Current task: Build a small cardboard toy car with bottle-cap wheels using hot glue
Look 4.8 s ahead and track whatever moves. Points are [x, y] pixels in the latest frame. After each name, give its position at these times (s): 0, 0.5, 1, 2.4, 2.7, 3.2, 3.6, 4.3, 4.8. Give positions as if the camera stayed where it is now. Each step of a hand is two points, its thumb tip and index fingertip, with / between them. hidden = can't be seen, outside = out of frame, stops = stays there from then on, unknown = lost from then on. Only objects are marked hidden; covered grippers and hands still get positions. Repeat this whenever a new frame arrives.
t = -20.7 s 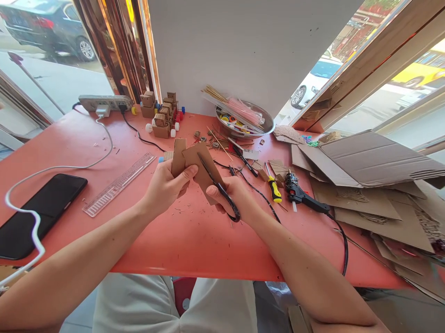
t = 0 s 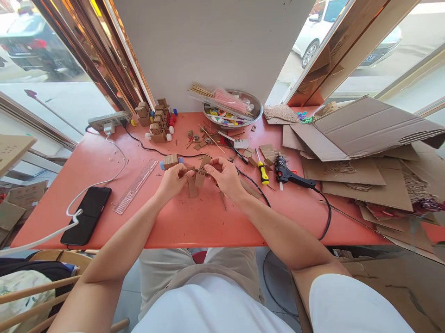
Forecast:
left hand: [198, 171]/[182, 176] [206, 172]/[200, 170] [205, 172]/[202, 171] [206, 167]/[207, 177] [210, 170]/[207, 172] [212, 172]/[207, 173] [208, 173]/[204, 176] [209, 179]/[203, 182] [207, 182]/[201, 185]
right hand: [198, 165]/[207, 167] [200, 170]/[205, 167] [203, 172]/[204, 169] [205, 170]/[203, 173] [202, 166]/[201, 171] [199, 165]/[200, 168] [195, 168]/[201, 173] [196, 171]/[209, 180] [197, 175]/[209, 184]

